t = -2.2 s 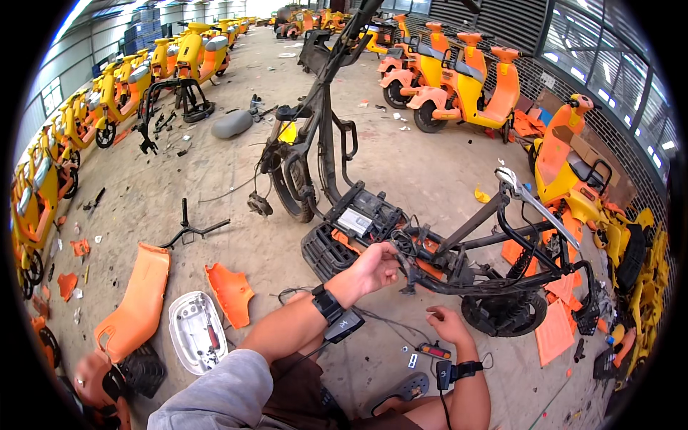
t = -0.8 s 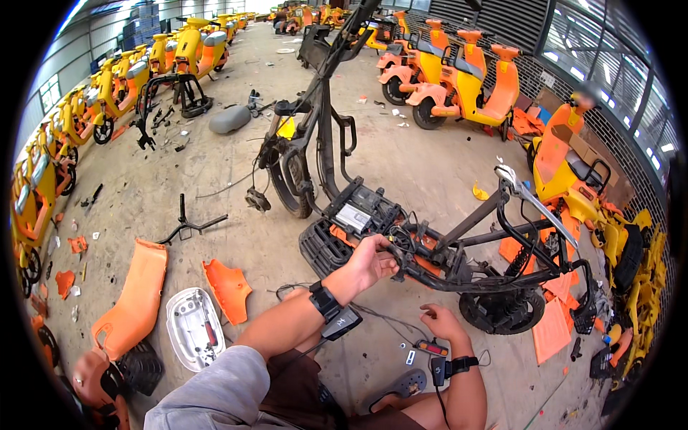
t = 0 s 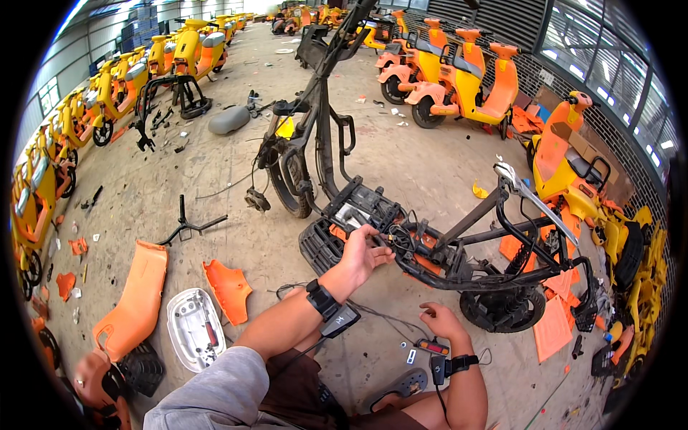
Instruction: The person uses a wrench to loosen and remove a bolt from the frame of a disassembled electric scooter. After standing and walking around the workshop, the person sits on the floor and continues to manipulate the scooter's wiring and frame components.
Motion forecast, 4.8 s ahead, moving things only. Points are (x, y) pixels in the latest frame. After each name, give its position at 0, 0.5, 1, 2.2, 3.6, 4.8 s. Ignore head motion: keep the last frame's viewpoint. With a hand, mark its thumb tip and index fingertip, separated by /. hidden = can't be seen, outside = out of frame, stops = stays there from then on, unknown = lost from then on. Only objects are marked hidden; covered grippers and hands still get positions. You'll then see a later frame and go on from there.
black wiring cable with connector: (383, 242) (405, 257) (395, 240) (393, 252) (408, 275) (419, 285)
left hand: (377, 232)/(385, 237) (387, 238)/(397, 244) (393, 239)/(399, 237) (388, 240)/(399, 242) (404, 259)/(417, 270) (418, 268)/(424, 273)

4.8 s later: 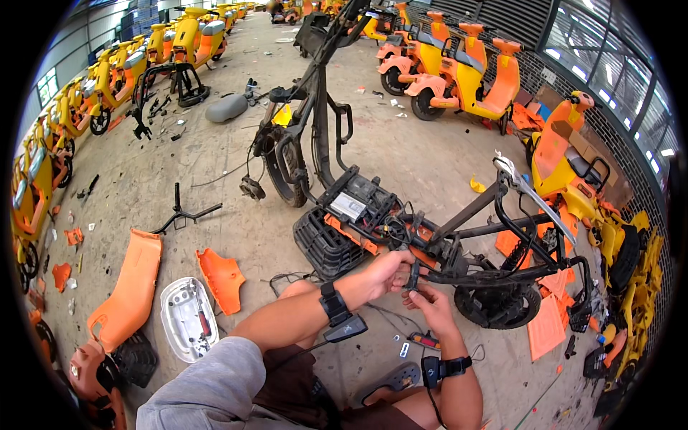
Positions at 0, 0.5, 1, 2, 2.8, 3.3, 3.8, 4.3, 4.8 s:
black wiring cable with connector: (414, 274) (411, 274) (423, 275) (422, 278) (433, 279) (434, 280) (429, 272) (437, 277) (431, 283)
left hand: (413, 257)/(420, 262) (414, 259)/(420, 267) (426, 275)/(421, 279) (426, 285)/(409, 292) (431, 272)/(422, 300) (431, 274)/(420, 300) (424, 260)/(418, 289) (433, 266)/(424, 292) (434, 275)/(421, 298)
right hand: (413, 291)/(408, 286) (415, 290)/(410, 286) (432, 283)/(423, 282) (434, 278)/(423, 289) (445, 277)/(431, 287) (451, 275)/(428, 283) (452, 274)/(434, 275) (450, 275)/(436, 281) (444, 274)/(432, 285)

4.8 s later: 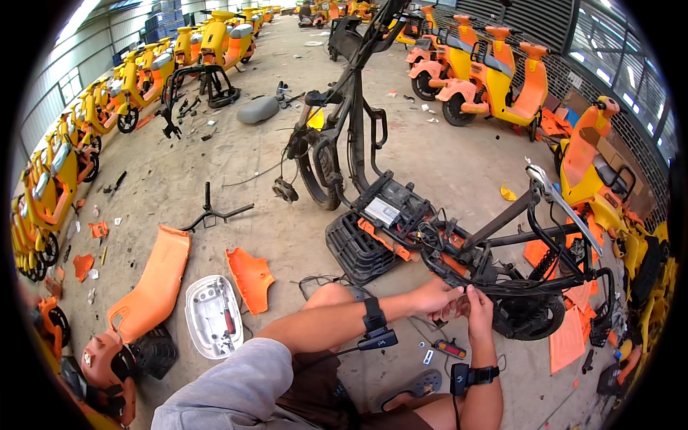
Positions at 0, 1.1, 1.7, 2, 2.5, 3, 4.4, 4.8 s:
black wiring cable with connector: (461, 295) (455, 304) (451, 307) (451, 306) (447, 309) (447, 308) (459, 302) (473, 287)
left hand: (465, 286)/(450, 309) (462, 314)/(443, 321) (458, 318)/(439, 324) (459, 320)/(440, 325) (459, 327)/(437, 329) (456, 325)/(434, 327) (456, 324)/(445, 326) (457, 323)/(445, 325)
right hand: (475, 285)/(461, 296) (465, 290)/(460, 315) (460, 290)/(454, 317) (460, 290)/(453, 316) (453, 293)/(450, 318) (453, 293)/(448, 319) (471, 286)/(460, 304) (489, 282)/(473, 290)

